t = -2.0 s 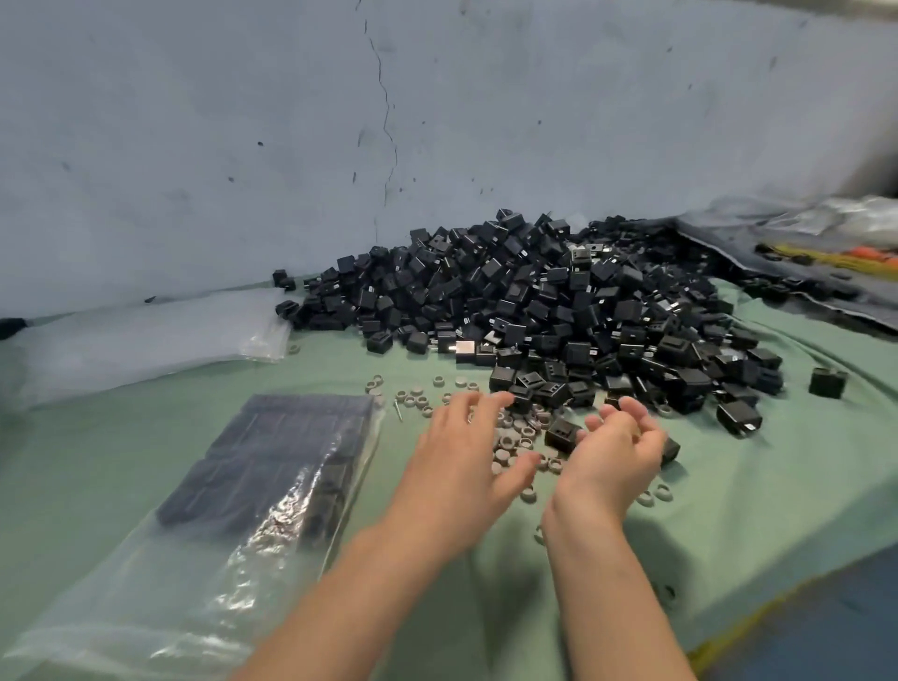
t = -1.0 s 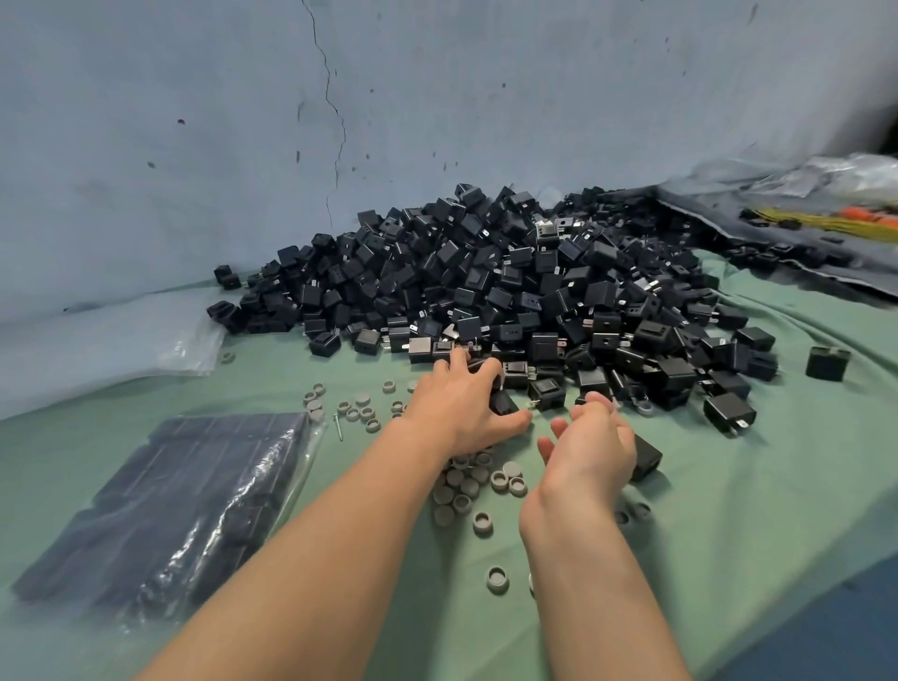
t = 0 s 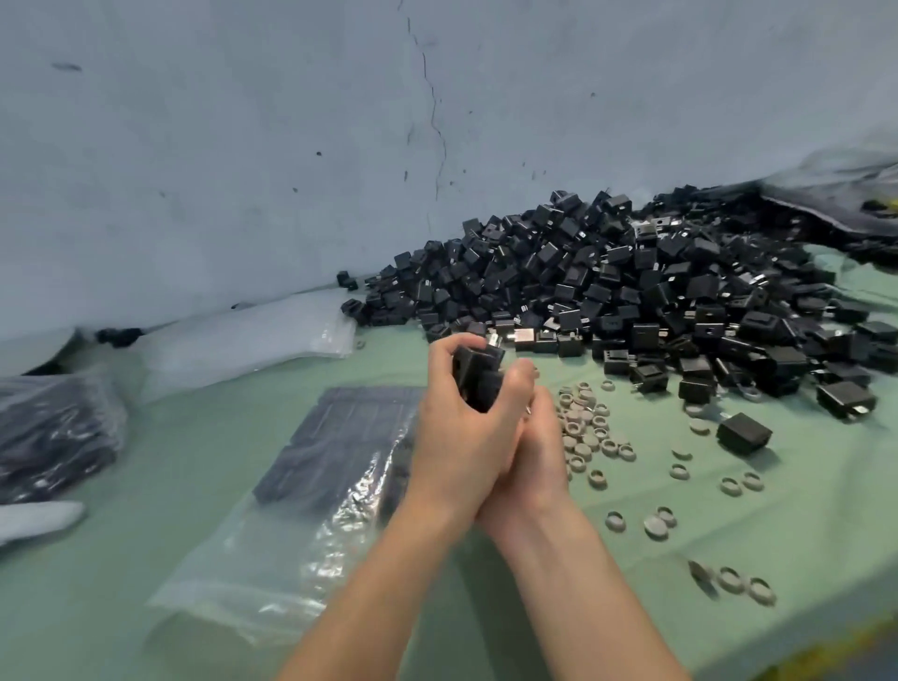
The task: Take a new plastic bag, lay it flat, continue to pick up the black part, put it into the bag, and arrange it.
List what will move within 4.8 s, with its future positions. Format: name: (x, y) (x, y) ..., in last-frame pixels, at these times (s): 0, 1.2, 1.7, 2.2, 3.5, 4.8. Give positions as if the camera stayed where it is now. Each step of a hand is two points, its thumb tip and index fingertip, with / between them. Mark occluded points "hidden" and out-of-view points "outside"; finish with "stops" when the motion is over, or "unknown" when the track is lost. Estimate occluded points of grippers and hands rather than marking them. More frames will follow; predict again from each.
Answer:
black charger plug: (477, 374) (455, 398) (386, 451) (236, 477) (186, 639) (168, 576)
black charger plug: hidden hidden hidden (423, 529) outside (432, 555)
handful of black charger plugs: hidden hidden hidden (463, 482) (482, 627) (471, 536)
left hand: (527, 365)/(495, 348) (497, 369)/(510, 377) (427, 417)/(446, 423) (323, 434)/(319, 422) (212, 660)/(233, 624) (265, 611)/(290, 566)

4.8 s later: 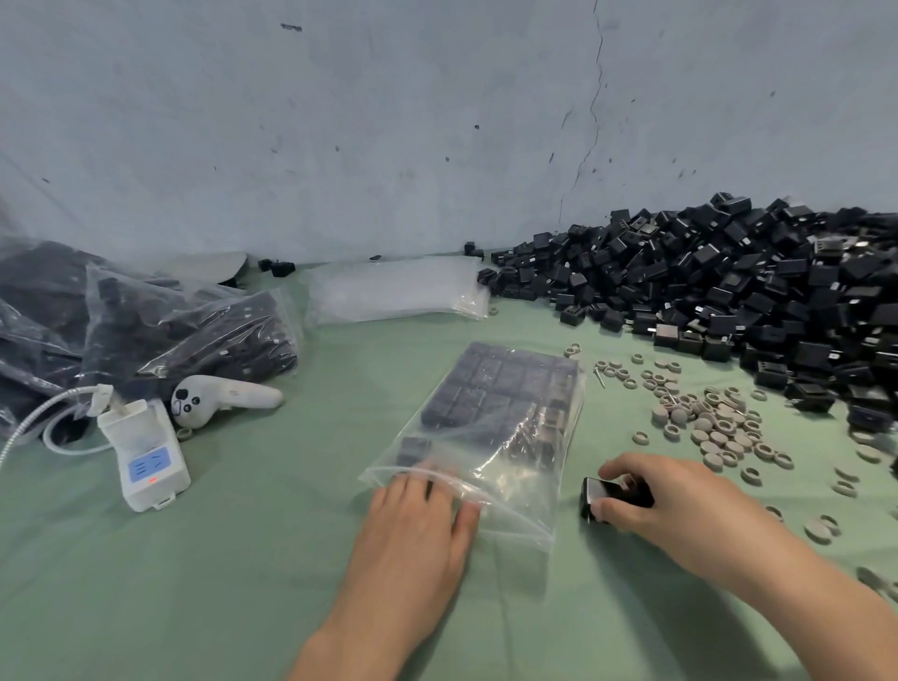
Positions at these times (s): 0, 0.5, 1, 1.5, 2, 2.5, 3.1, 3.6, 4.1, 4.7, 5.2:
black charger plug: (414, 452) (418, 442) (420, 436) stops
black charger plug: (599, 498) (599, 486) (587, 467) (583, 446) (549, 417) (470, 489) (427, 498) (449, 484) (450, 465) (452, 444) (453, 440)
handful of black charger plugs: (631, 493) (633, 480) (623, 464) (625, 449) (612, 470) (571, 513) (644, 447) (651, 438) (646, 440) stops
left hand: (474, 500)/(463, 479) (459, 498)/(448, 503) (459, 487)/(442, 467) (456, 471)/(425, 419) (455, 495)/(482, 484) (501, 519)/(493, 456) (462, 499)/(425, 503) (460, 553)/(449, 535) (485, 527)/(461, 517) (491, 519)/(479, 467) (478, 491)/(465, 458)
right hand: (587, 497)/(592, 473) (587, 483)/(604, 482) (579, 462)/(592, 456) (579, 444)/(588, 443) (554, 426)/(541, 408) (508, 472)/(486, 461) (628, 383)/(613, 398) (634, 378)/(626, 393) stops

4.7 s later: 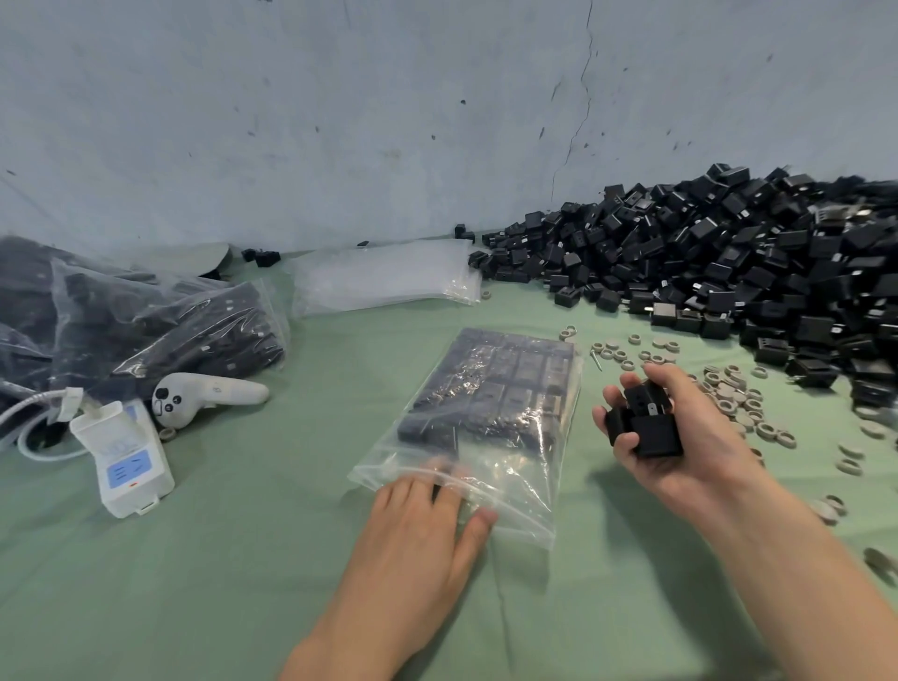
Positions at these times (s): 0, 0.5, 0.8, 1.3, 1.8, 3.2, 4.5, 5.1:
black charger plug: (645, 399) (643, 402) (608, 403) (513, 454) (451, 436) (453, 491) (470, 445) (469, 442)
handful of black charger plugs: (648, 428) (645, 430) (623, 438) (548, 500) (521, 496) (642, 426) (657, 435) (641, 435)
left hand: (486, 514)/(474, 458) (473, 484)/(460, 449) (451, 497)/(480, 504) (526, 491)/(510, 426) (461, 446)/(456, 407) (470, 548)/(469, 517) (505, 509)/(488, 440) (500, 523)/(484, 514)
right hand: (631, 365)/(624, 383) (627, 364)/(619, 381) (601, 352)/(571, 375) (484, 405)/(504, 442) (483, 407)/(454, 408) (631, 380)/(613, 371) (643, 389)/(631, 385) (611, 398)/(614, 379)

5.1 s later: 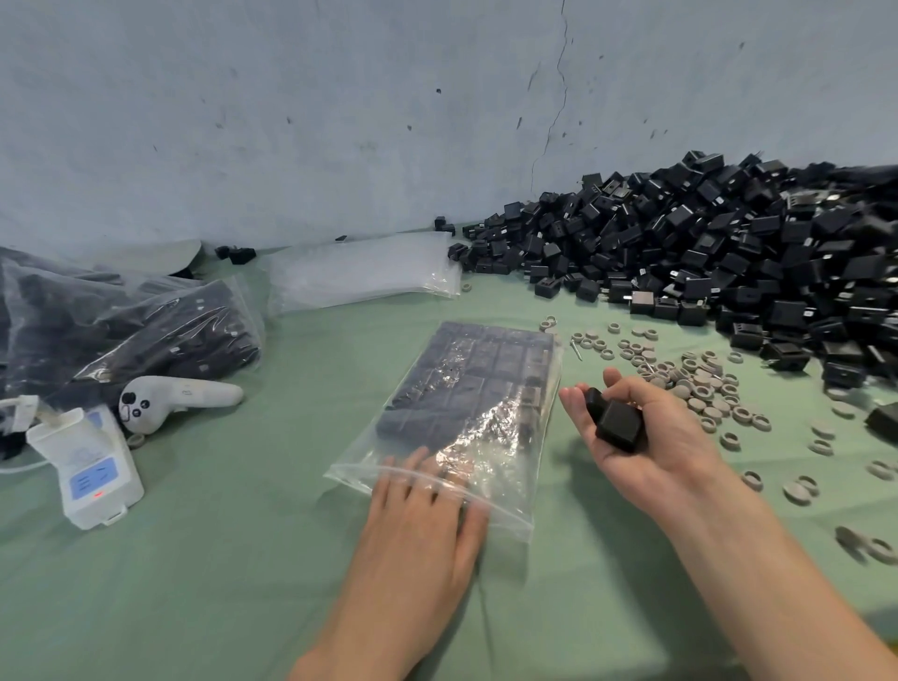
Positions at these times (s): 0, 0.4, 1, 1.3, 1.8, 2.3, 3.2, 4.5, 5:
black charger plug: (595, 404) (577, 389) (483, 458) (411, 500) (437, 492) (446, 499) (481, 439) hidden hidden
handful of black charger plugs: (619, 424) (608, 426) (585, 437) (571, 444) (598, 446) (600, 448) (604, 453) (486, 473) (427, 518)
left hand: (479, 518)/(465, 509) (468, 503)/(467, 523) (491, 493)/(482, 427) (407, 524)/(411, 467) (450, 514)/(444, 476) (443, 519)/(445, 497) (497, 504)/(495, 437) (499, 503)/(490, 440) (436, 540)/(425, 508)
right hand: (589, 388)/(592, 368) (575, 375)/(578, 358) (456, 459)/(458, 414) (560, 357)/(528, 374) (589, 361)/(559, 379) (584, 376)/(559, 391) (590, 381)/(565, 389) (482, 460)/(473, 426) (562, 419)/(542, 411)

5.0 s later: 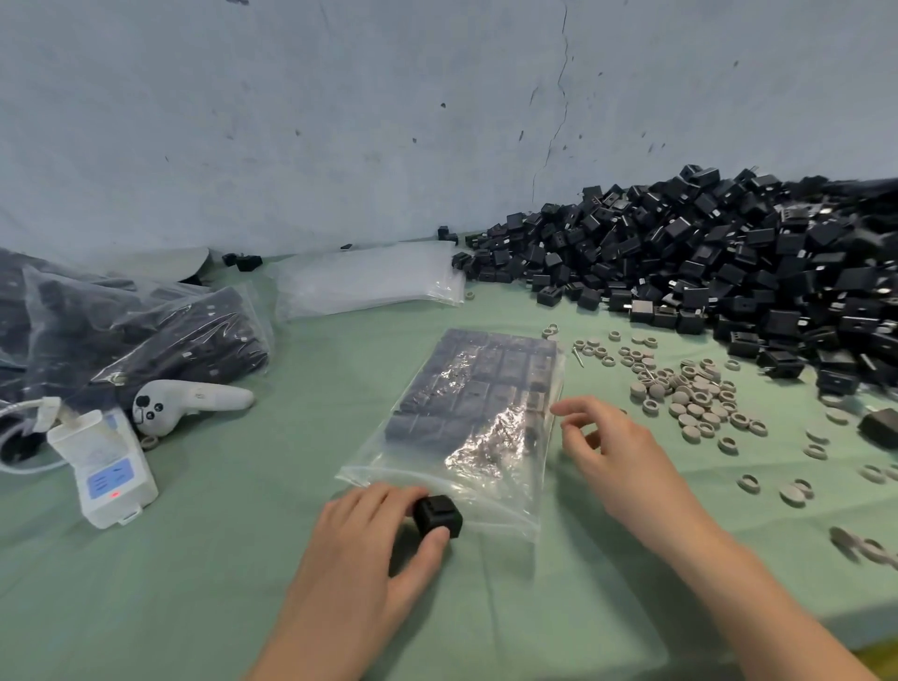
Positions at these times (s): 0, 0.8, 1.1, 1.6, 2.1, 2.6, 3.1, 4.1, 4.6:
handful of black charger plugs: (438, 517) (481, 504) (498, 488) (514, 465) (522, 453) (521, 465) hidden hidden hidden
black charger plug: (880, 428) (880, 428) (880, 428) (880, 428) (880, 428) (880, 428) (880, 428) (802, 363) (781, 352)
left hand: (446, 538)/(434, 508) (490, 512)/(483, 516) (483, 525)/(500, 515) (523, 529)/(524, 474) (539, 518)/(531, 452) (492, 490)/(498, 518) (547, 468)/(559, 513) (722, 325)/(668, 284) (710, 325)/(698, 281)
right hand: (566, 423)/(546, 415) (550, 442)/(533, 419) (550, 441)/(534, 416) (549, 444)/(534, 418) (547, 447)/(533, 418) (583, 438)/(564, 420) (767, 397)/(761, 368) (811, 344)/(793, 347) (791, 331)/(771, 329)

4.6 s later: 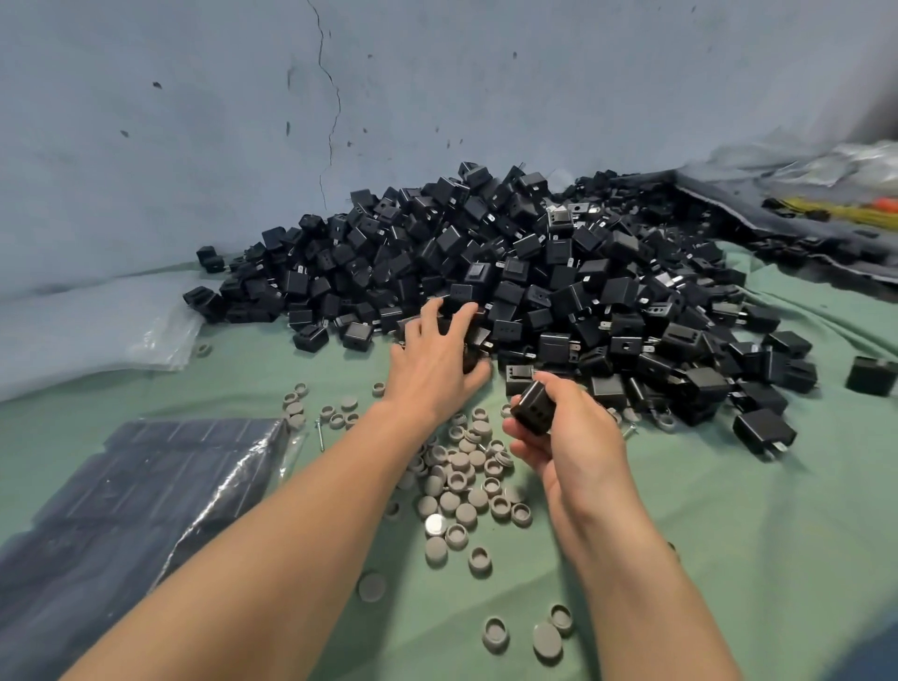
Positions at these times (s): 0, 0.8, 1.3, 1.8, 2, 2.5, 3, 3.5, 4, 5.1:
black charger plug: (535, 407) (546, 412) (474, 423) (416, 441) (326, 452) (267, 493) (195, 543) (140, 672) (185, 614) (243, 604)
handful of black charger plugs: (456, 337) (454, 351) (378, 361) (296, 404) (225, 426) (158, 594) (243, 629) outside outside outside
black charger plug: hidden hidden hidden hidden hidden (127, 530) outside outside outside outside
left hand: (487, 358)/(469, 304) (470, 357)/(463, 329) (375, 314)/(388, 325) (291, 351)/(327, 358) (228, 350)/(267, 354) (169, 547)/(139, 437) outside outside outside outside
right hand: (547, 375)/(526, 374) (556, 379)/(539, 376) (477, 391)/(464, 399) (424, 409)/(404, 409) (333, 423)/(305, 407) (227, 487)/(97, 517) (193, 555)/(239, 510) outside/(187, 650) (188, 620)/(223, 592) (247, 607)/(274, 575)

